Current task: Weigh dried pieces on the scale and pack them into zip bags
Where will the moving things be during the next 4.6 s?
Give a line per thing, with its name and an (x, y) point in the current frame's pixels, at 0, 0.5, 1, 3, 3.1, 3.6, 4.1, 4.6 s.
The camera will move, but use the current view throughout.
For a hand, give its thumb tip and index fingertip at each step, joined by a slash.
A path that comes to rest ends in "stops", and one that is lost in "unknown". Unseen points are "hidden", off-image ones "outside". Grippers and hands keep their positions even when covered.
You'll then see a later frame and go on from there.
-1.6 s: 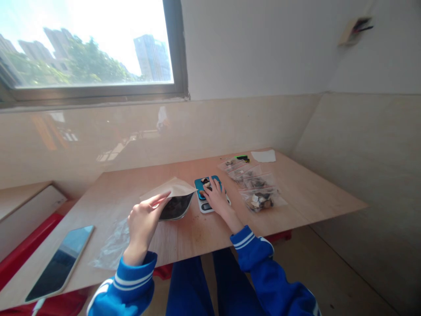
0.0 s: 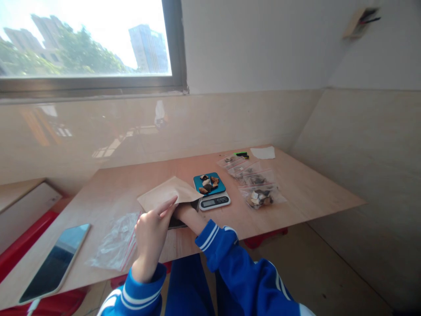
left hand: (173, 206)/(172, 197) (170, 203)/(168, 195) (164, 197)/(162, 192) (167, 203)/(166, 198) (167, 202)/(166, 198) (167, 198)/(165, 194) (162, 196)/(159, 193) (161, 200)/(160, 196)

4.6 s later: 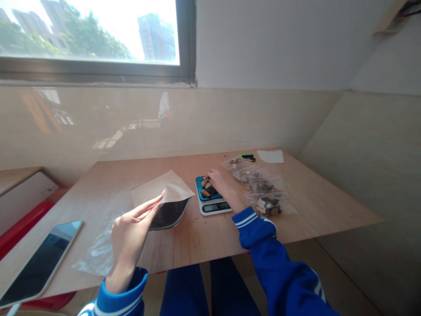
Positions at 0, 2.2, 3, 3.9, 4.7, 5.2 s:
left hand: (159, 205)/(158, 199) (112, 243)/(117, 234) (132, 234)/(131, 223) (154, 205)/(158, 193) (165, 213)/(167, 204) (161, 211)/(164, 202)
right hand: (209, 178)/(205, 181) (230, 170)/(226, 170) (251, 221)/(244, 221) (178, 225)/(166, 215) unknown

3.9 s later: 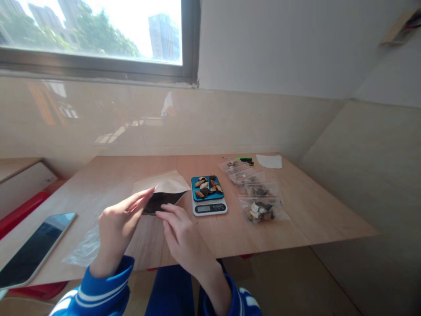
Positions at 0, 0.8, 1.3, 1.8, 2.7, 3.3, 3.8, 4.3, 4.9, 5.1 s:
brown kraft paper pouch: (161, 190) (157, 197) (155, 196) (152, 194) (149, 191) (149, 196) stops
clear zip bag with red seal: (87, 248) (87, 248) (87, 248) (87, 248) (87, 248) (87, 248) (99, 236) (113, 235) (144, 231) (150, 227)
small dark dried piece: hidden hidden hidden (207, 189) (212, 187) (202, 229) (238, 228) (241, 229) stops
left hand: (145, 202)/(150, 190) (155, 211)/(159, 202) (151, 208)/(156, 200) (144, 207)/(149, 199) (147, 212)/(151, 207) (151, 220)/(156, 213) (117, 231)/(119, 225) unknown

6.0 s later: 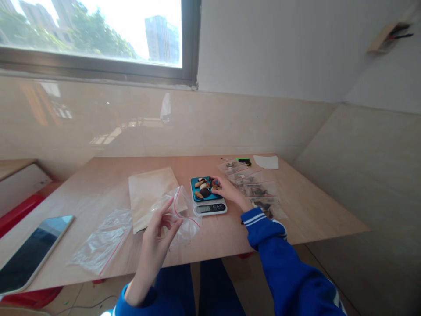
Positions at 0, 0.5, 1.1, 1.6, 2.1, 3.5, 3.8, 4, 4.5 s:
clear zip bag with red seal: (178, 218) (183, 216) (191, 209) (179, 202) (167, 202) (181, 210) stops
heap of dried brown and white pieces: (207, 188) (207, 187) (204, 183) (204, 192) (202, 187) (206, 185) (205, 184) (201, 180) (203, 186)
left hand: (179, 221)/(172, 200) (184, 212)/(181, 200) (191, 201)/(185, 188) (173, 199)/(169, 188) (159, 204)/(163, 195) (175, 209)/(167, 198) (178, 210)/(169, 198) (181, 210)/(171, 198) (176, 211)/(168, 199)
right hand: (213, 191)/(209, 180) (212, 190)/(211, 179) (200, 180)/(200, 167) (197, 182)/(191, 174) (190, 211)/(189, 205) (206, 188)/(205, 184) (209, 178)/(209, 175) (201, 175)/(199, 168) (199, 183)/(197, 181)

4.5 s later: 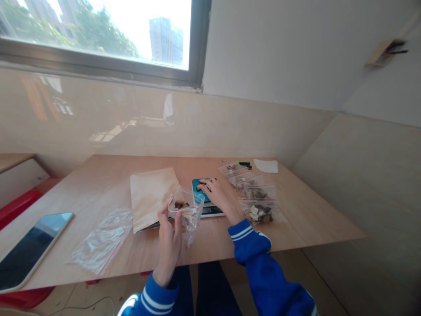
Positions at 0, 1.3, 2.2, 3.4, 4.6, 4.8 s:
clear zip bag with red seal: (187, 213) (188, 216) (192, 218) (212, 247) (215, 251) (218, 247)
heap of dried brown and white pieces: (205, 187) (187, 215) (188, 218) (210, 255) (213, 259) (215, 257)
left hand: (179, 212)/(171, 199) (180, 212)/(173, 202) (183, 215)/(173, 205) (188, 229)/(186, 232) (186, 240)/(185, 242) (190, 234)/(189, 237)
right hand: (201, 184)/(198, 182) (202, 181)/(202, 177) (201, 193)/(196, 178) (240, 228)/(229, 225) (254, 229)/(242, 231) (255, 227)/(242, 230)

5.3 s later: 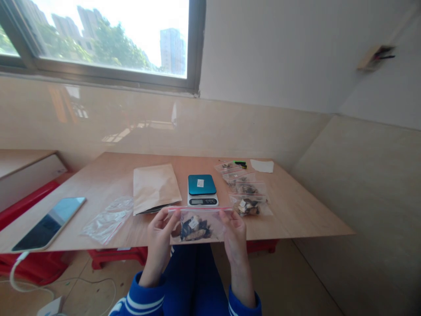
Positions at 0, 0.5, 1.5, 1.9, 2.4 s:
right hand: (220, 210)/(220, 211) (223, 212)/(219, 212) (214, 212)/(211, 212) (215, 213)/(212, 214) (215, 215)/(210, 216)

